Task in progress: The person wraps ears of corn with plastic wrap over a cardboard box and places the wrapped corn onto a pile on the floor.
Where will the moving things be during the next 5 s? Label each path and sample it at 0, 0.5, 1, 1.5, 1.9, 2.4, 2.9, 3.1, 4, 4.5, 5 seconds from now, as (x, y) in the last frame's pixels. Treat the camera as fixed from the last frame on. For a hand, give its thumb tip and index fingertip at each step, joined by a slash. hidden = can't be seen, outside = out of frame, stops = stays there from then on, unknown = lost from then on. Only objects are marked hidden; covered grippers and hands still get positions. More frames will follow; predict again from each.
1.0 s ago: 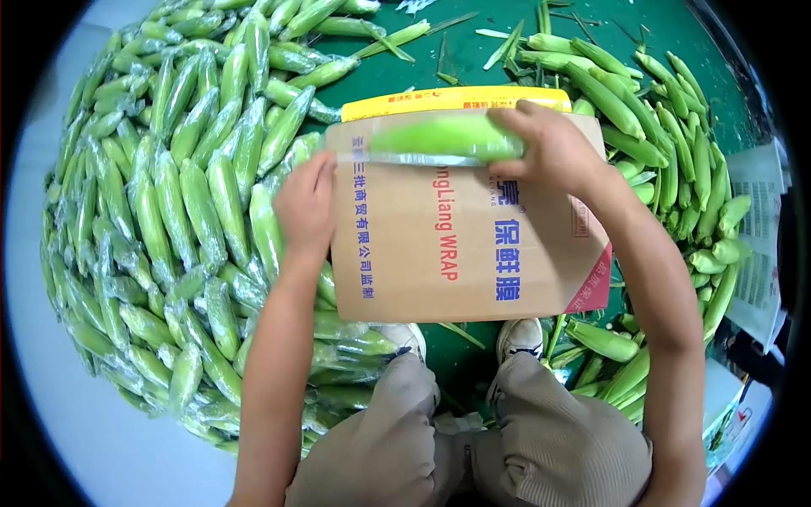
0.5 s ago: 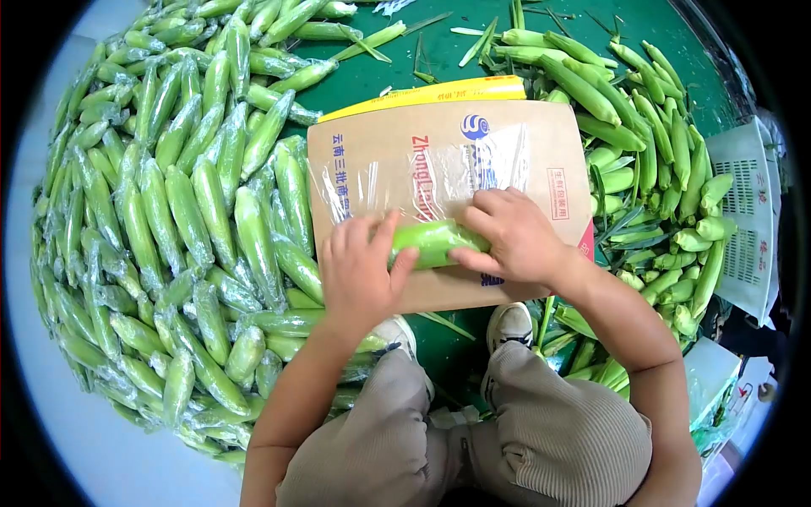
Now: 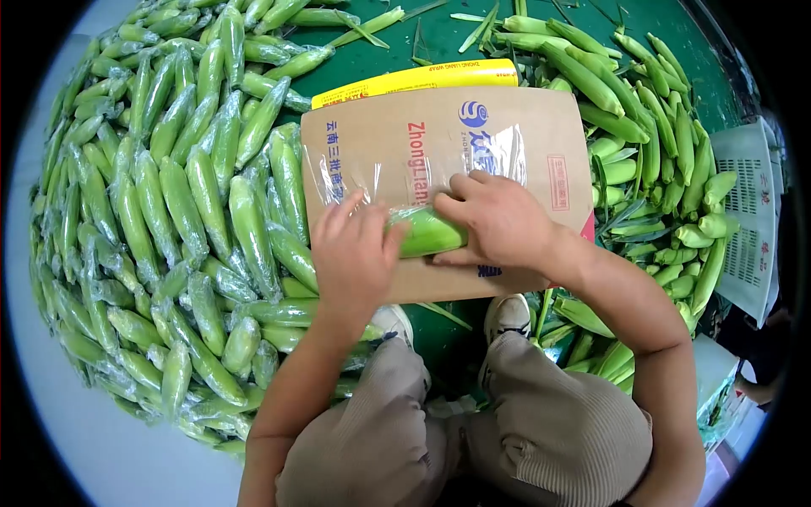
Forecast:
green ear of corn: (426, 231) (431, 216) (423, 187) (453, 280) hidden outside outside outside hidden hidden hidden
left hand: (406, 226)/(383, 202) (409, 198)/(394, 188) (408, 180)/(396, 161) (441, 305)/(425, 251) unknown
right hand: (451, 261)/(448, 214) (445, 246)/(445, 193) (443, 220)/(436, 165) (477, 320)/(481, 254) outside outside outside outside outside (553, 420)/(539, 416) (623, 103)/(620, 90)

